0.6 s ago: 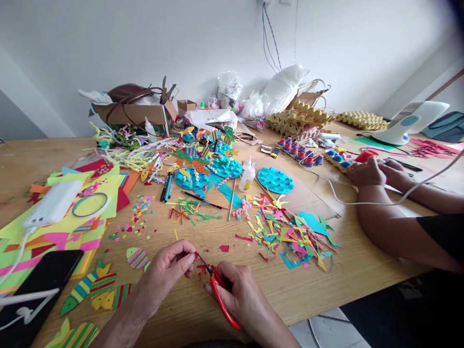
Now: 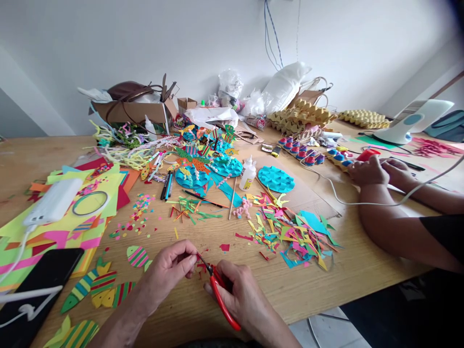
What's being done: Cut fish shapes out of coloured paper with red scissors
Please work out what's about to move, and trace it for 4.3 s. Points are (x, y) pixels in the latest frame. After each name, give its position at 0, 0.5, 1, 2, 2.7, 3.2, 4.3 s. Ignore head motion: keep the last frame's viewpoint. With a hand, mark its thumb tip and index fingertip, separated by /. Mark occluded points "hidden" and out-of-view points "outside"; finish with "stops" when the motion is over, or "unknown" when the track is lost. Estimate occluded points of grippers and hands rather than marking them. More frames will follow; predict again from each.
red-handled scissors: (216, 283) (216, 284) (217, 283) (223, 284) (247, 276) (251, 267) (242, 246)
left hand: (198, 255)/(195, 267) (199, 257)/(195, 269) (197, 256)/(194, 267) (128, 224)/(124, 233) (206, 241)/(210, 242) (224, 246)/(227, 252) (224, 251)/(222, 255)
right hand: (208, 284)/(223, 291) (209, 285)/(224, 292) (209, 284)/(224, 293) (222, 283)/(225, 290) (237, 270)/(249, 282) (240, 264)/(252, 274) (232, 249)/(237, 251)

